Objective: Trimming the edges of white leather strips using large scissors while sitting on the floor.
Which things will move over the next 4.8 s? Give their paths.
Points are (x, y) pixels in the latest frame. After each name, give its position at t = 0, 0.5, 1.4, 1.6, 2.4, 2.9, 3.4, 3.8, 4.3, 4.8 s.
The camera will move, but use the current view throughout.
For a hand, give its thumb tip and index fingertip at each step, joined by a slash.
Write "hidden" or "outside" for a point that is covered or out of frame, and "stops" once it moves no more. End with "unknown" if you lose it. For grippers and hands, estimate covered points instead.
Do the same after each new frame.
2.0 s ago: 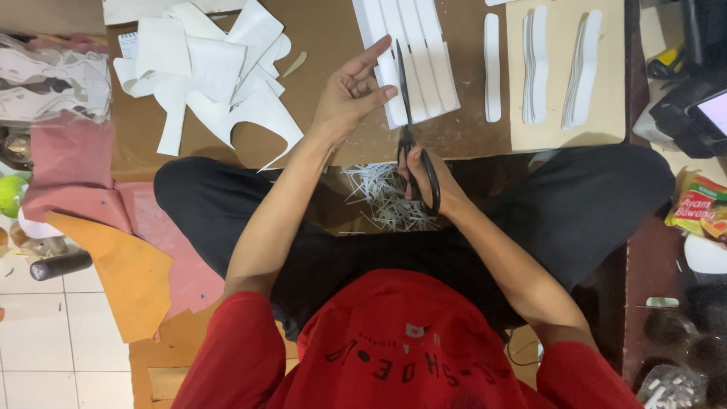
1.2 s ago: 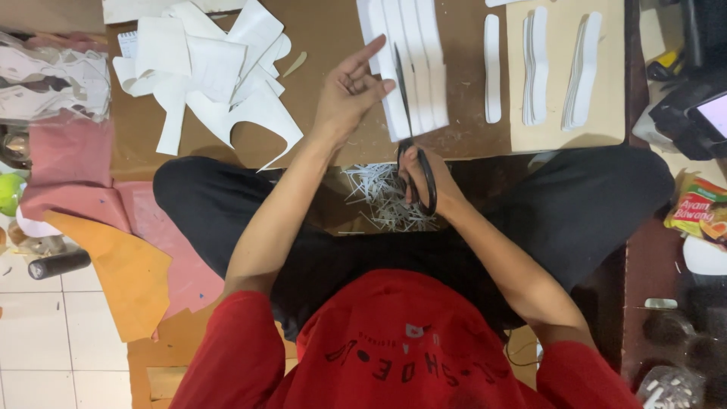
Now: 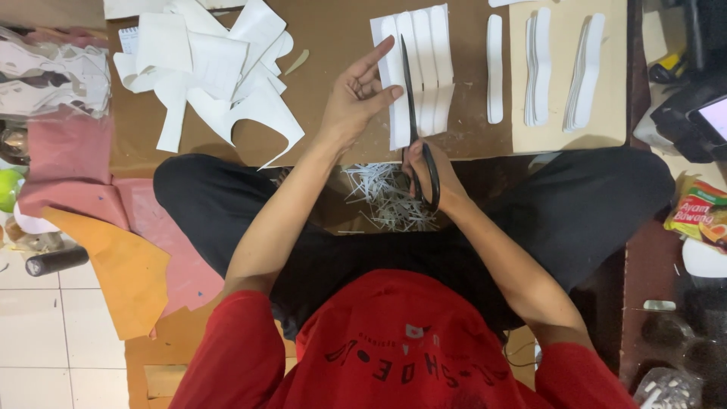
large black scissors: (413, 134) (410, 134) (413, 117) (411, 112) (417, 110) (417, 113) (418, 120) (418, 122) (412, 134) (427, 118)
white leather sheet with strip outlines: (420, 70) (413, 75) (417, 79) (418, 76) (407, 82) stops
white leather strip: hidden hidden (398, 94) (396, 94) (395, 117) (397, 120) (372, 107) (367, 92) (356, 88) (400, 46)
left hand: (400, 98)/(390, 44) (396, 90)/(382, 32) (402, 91)/(392, 36) (400, 89)/(391, 36) (402, 74)/(409, 72) (405, 76)/(410, 78) (398, 76)/(401, 85) (400, 87)/(399, 90) (384, 102)/(375, 102) (404, 74)/(384, 46)
right hand: (417, 144)/(409, 170) (410, 146)/(408, 175) (410, 126)/(409, 156) (408, 119)/(412, 153) (417, 136)/(403, 117) (421, 140)/(404, 134) (431, 146)/(412, 159) (432, 146)/(410, 156) (428, 157)/(421, 174) (452, 134)/(414, 162)

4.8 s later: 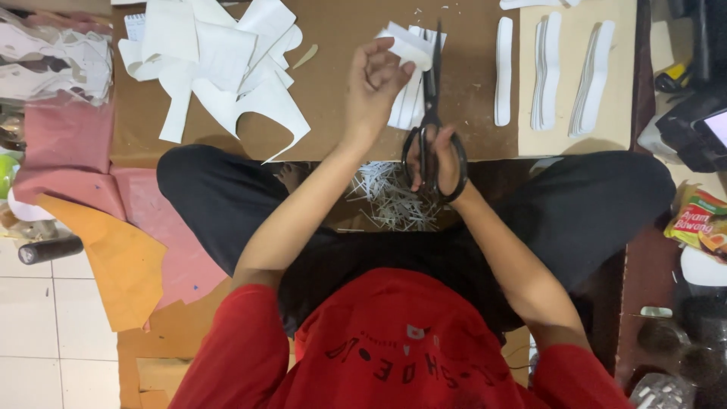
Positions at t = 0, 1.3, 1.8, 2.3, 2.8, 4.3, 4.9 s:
large black scissors: (432, 116) (418, 120) (419, 118) (412, 125) (417, 121) (416, 123) (422, 119)
white leather strip: (407, 43) (394, 28) (401, 34) (389, 34) (399, 41) (398, 54) (411, 61)
left hand: (410, 71)/(391, 43) (401, 79)/(396, 36) (403, 83)/(404, 41) (393, 65)/(382, 15) (404, 78)/(396, 20) (399, 69)/(393, 22) (413, 86)/(408, 32)
right hand: (457, 132)/(417, 160) (428, 138)/(410, 160) (425, 139)/(411, 160) (416, 145)/(409, 167) (421, 143)/(413, 166) (422, 145)/(409, 167) (427, 140)/(409, 155)

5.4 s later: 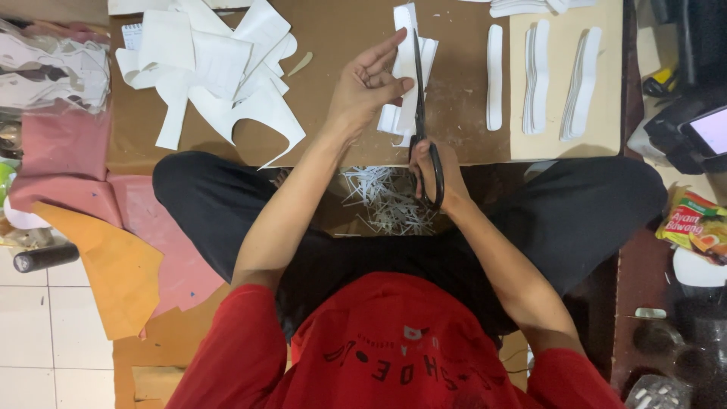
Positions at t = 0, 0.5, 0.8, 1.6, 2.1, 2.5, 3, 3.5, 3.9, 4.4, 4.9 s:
large black scissors: (420, 123) (429, 120) (428, 119) (419, 121) (421, 124) (421, 125) (421, 127) (417, 132) (417, 133) (462, 104) (515, 87)
white leather strip: (408, 66) (418, 108) (417, 108) (394, 107) (386, 124) (370, 130) (356, 118) (360, 101) (358, 103) (378, 120) (481, 75)
left hand: (410, 91)/(404, 38) (417, 97)/(407, 47) (413, 98)/(408, 45) (408, 70)/(408, 79) (408, 80)/(411, 88) (411, 85)/(412, 96) (404, 87)/(404, 99) (396, 99)/(397, 102) (395, 106)/(392, 110) (398, 90)/(418, 72) (415, 104)/(392, 94)
right hand: (421, 143)/(413, 168) (426, 136)/(411, 153) (425, 136)/(416, 156) (423, 147)/(406, 159) (431, 149)/(407, 157) (430, 151)/(408, 156) (435, 154)/(418, 166) (436, 162)/(421, 178) (438, 157)/(420, 177) (438, 133)/(445, 127) (477, 95)/(501, 90)

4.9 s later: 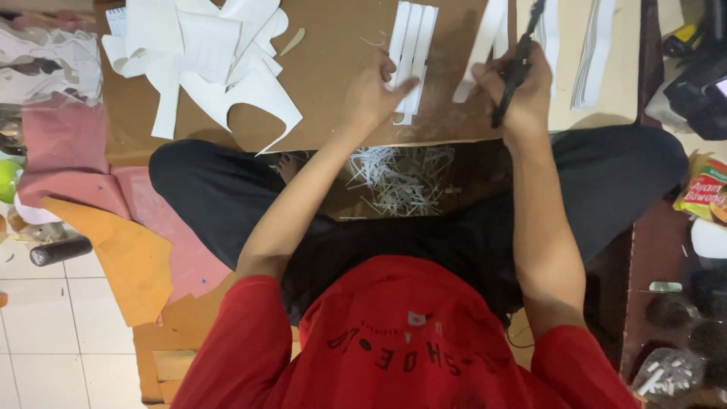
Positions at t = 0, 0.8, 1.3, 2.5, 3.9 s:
large black scissors: (520, 57) (526, 64) (461, 68) (468, 72) (596, 54)
white leather sheet with strip outlines: (410, 59) (395, 86) (398, 82) (403, 89) (403, 89)
white leather strip: (483, 45) (486, 69) (437, 105) (434, 94) (493, 42)
left hand: (413, 81)/(390, 71) (405, 119)/(399, 116) (412, 111)/(413, 113) (416, 67)/(418, 75) (468, 37)/(457, 41)
right hand: (479, 68)/(505, 61) (489, 68)/(512, 64) (438, 98)/(451, 84) (434, 96)/(453, 85) (559, 57)/(573, 55)

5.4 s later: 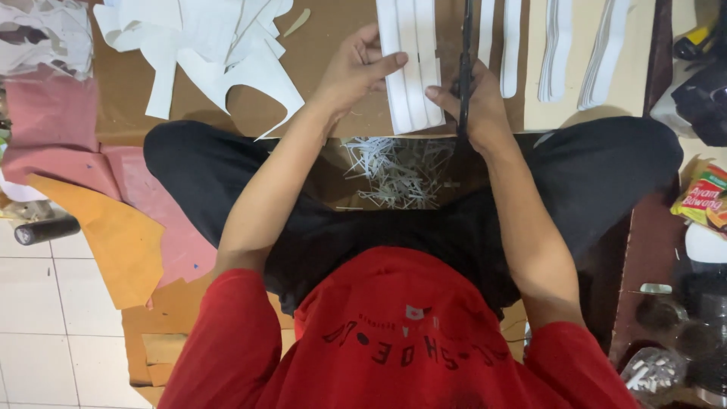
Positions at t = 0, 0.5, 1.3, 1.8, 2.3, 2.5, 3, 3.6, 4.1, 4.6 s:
large black scissors: (465, 70) (471, 61) (490, 47) (402, 122) (405, 105) (405, 104) (403, 108) (406, 105) stops
white leather sheet with strip outlines: (410, 57) (409, 57) (435, 42) outside (395, 6) (395, 8) (390, 9) (397, 11) (400, 13) (403, 13)
left hand: (402, 64)/(405, 33) (402, 70)/(404, 38) (409, 92)/(419, 53) (360, 27)/outside (379, 57)/(377, 14) (376, 58)/(376, 15) (378, 51)/(370, 9) (387, 53)/(378, 12) (389, 55)/(382, 15) (392, 56)/(385, 16)
right hand: (431, 93)/(452, 84) (432, 100)/(452, 87) (451, 60)/(474, 60) (396, 142)/(399, 146) (402, 124)/(401, 140) (403, 123)/(401, 142) (402, 127)/(404, 149) (406, 125)/(405, 144) (412, 126)/(409, 150) (413, 124)/(406, 141)

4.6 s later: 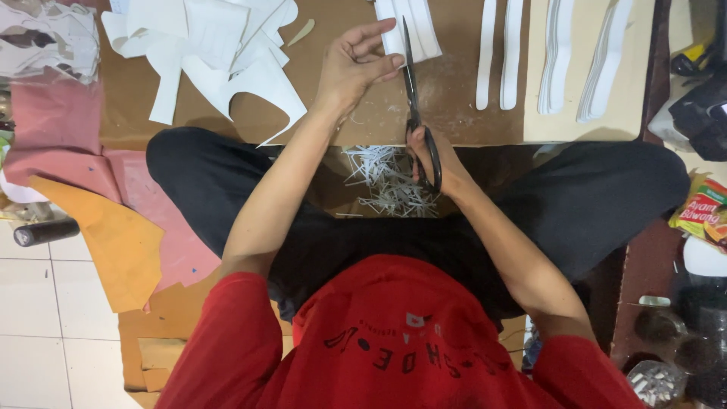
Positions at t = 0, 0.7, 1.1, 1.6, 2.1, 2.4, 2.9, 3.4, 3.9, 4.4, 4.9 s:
white leather sheet with strip outlines: (409, 23) (412, 24) (415, 34) (415, 31) (418, 32) (403, 36) (404, 40) (412, 43) (421, 48) (421, 48) (421, 60)
left hand: (398, 64)/(392, 25) (399, 66)/(393, 24) (401, 70)/(393, 16) (401, 71)/(393, 17) (404, 78)/(399, 21) (390, 56)/(381, 8) (394, 59)/(385, 10) (399, 62)/(390, 18) (406, 66)/(396, 22) (407, 66)/(398, 22) (403, 66)/(395, 17)
right hand: (417, 130)/(408, 147) (418, 130)/(413, 155) (421, 132)/(410, 150) (417, 126)/(414, 155) (421, 120)/(415, 152) (412, 132)/(410, 162) (412, 129)/(412, 159) (414, 128)/(409, 150) (419, 123)/(412, 144) (416, 118)/(414, 146) (414, 119)/(405, 133)

